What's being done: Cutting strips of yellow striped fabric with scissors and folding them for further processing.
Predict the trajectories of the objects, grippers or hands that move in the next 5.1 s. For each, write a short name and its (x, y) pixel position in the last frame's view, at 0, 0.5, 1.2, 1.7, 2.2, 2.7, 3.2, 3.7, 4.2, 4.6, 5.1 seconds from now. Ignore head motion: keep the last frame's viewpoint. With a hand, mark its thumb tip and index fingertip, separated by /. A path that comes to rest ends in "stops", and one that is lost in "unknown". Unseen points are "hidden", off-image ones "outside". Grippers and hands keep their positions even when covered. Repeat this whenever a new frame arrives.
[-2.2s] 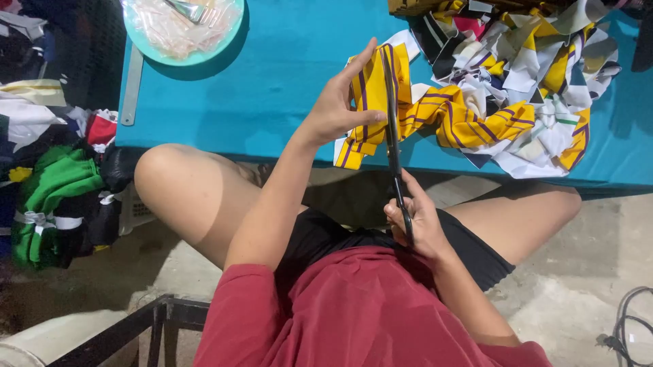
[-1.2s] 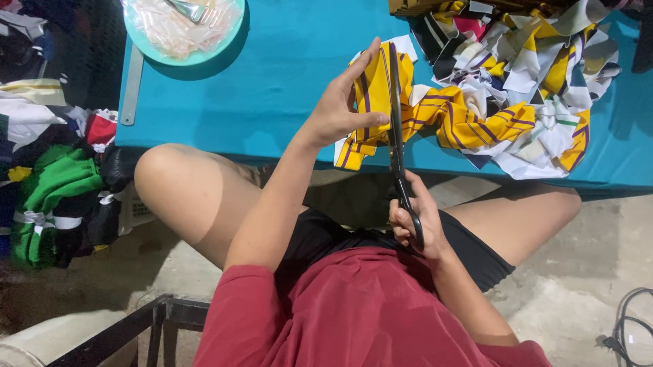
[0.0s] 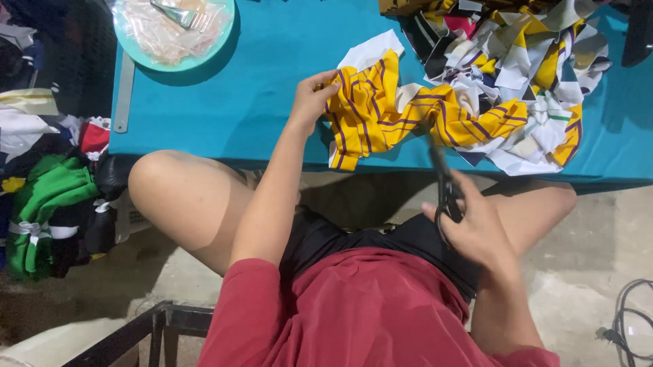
large black scissors: (444, 186) (425, 73) (516, 35) (400, 35) (359, 20) (415, 41) (426, 53) (441, 51) (437, 56) stops
large yellow striped fabric: (423, 112) (399, 115) (447, 70) (466, 79) (446, 73) (445, 85) (433, 94) (426, 93) (427, 94) (424, 98) (422, 96)
left hand: (342, 84)/(340, 71) (354, 96)/(367, 75) (368, 100)/(374, 90) (362, 115)/(373, 106) (359, 113)/(372, 100) (357, 97)/(362, 86) (348, 77)/(339, 61) (359, 33)/(354, 19) (344, 75)/(330, 75) (345, 79)/(344, 79) (367, 91)/(365, 79)
right hand: (423, 209)/(447, 171) (414, 123)/(442, 84) (495, 59)/(534, 21) (386, 84)/(407, 45) (350, 58)/(366, 33) (410, 83)/(431, 53) (417, 90)/(439, 67) (423, 83)/(451, 65) stops

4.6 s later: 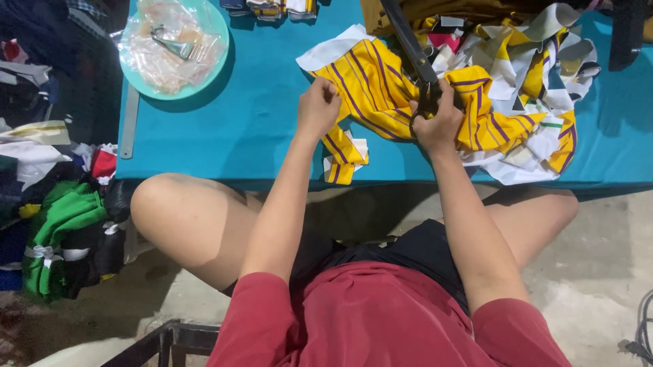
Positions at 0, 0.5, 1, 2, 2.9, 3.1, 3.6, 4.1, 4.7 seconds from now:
large black scissors: (422, 69) (422, 68) (420, 69) (416, 84) (416, 110) (401, 133) (373, 167) (361, 169) (358, 161)
large yellow striped fabric: (413, 110) (412, 109) (409, 108) (414, 107) (429, 114) (425, 116) stops
left hand: (336, 96)/(334, 96) (358, 106)/(355, 94) (337, 111)/(358, 97) (349, 118)/(353, 106) (330, 121)/(340, 108) (329, 121)/(334, 103) (329, 112)/(327, 87) (341, 119)/(332, 83) (348, 128)/(332, 81)
right hand: (412, 97)/(432, 79) (412, 98)/(433, 78) (412, 98)/(432, 79) (381, 119)/(410, 92) (391, 160)/(404, 140) (397, 177)/(393, 150) (394, 210)/(373, 182) (380, 212)/(359, 187) (367, 208)/(354, 176)

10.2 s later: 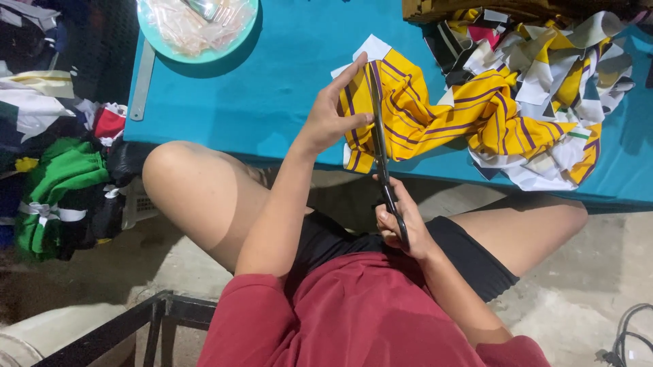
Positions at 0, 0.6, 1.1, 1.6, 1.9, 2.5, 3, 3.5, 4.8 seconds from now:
left hand: (374, 113)/(368, 62) (375, 117)/(365, 61) (371, 112)/(365, 60) (366, 105)/(365, 63) (373, 113)/(368, 61) (374, 118)/(367, 61) (366, 106)/(366, 66) (371, 116)/(369, 63) (377, 93)/(383, 80)

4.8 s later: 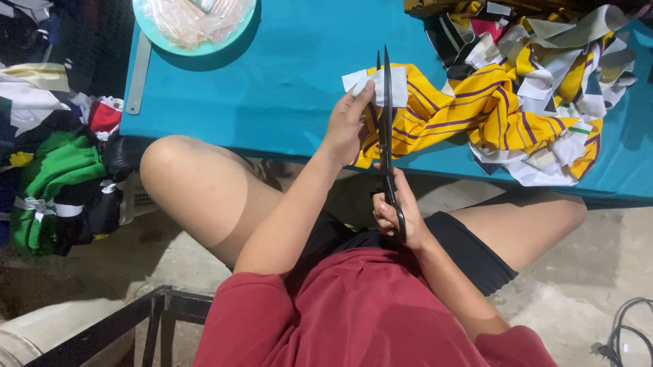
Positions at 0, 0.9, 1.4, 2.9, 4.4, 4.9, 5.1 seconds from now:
large black scissors: (387, 148) (386, 145) (386, 146) (403, 127) (444, 88) stops
large yellow striped fabric: (461, 112) (458, 110) (460, 110) (508, 95) stops
narrow yellow striped fabric strip: (367, 131) (368, 131) (369, 131) (372, 134) (319, 123) (394, 140) (389, 152)
left hand: (377, 86)/(382, 74) (374, 87)/(385, 77) (377, 89)/(382, 74) (384, 94)/(379, 87) (267, 46)/(273, 45) (378, 131)/(400, 84) (392, 142)/(419, 132)
right hand: (378, 203)/(374, 166) (375, 202)/(373, 168) (367, 197)/(369, 170) (383, 169)/(396, 141) (352, 190)/(351, 194) (418, 143)/(404, 128) (396, 143)/(393, 111)

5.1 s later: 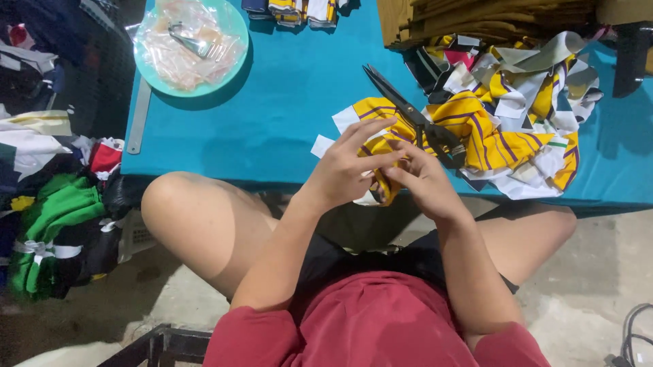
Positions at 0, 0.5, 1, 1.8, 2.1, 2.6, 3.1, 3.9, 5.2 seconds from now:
narrow yellow striped fabric strip: (380, 175) (382, 166) (367, 165) (342, 162) (385, 134) (361, 144) (355, 140) (330, 135) (342, 143)
left hand: (382, 166)/(405, 156) (371, 174)/(391, 136) (367, 142)/(367, 125) (301, 116)/(311, 104) (329, 115)/(338, 112) (327, 138)/(328, 132) (381, 149)/(373, 151) (367, 184)/(368, 171) (374, 156)/(378, 156)
right hand: (386, 167)/(380, 137) (384, 181)/(370, 159) (375, 202)/(368, 173) (383, 188)/(378, 190) (430, 146)/(429, 148) (367, 136)/(371, 143) (374, 129)/(372, 141) (372, 147)/(376, 159) (391, 163)/(385, 159)

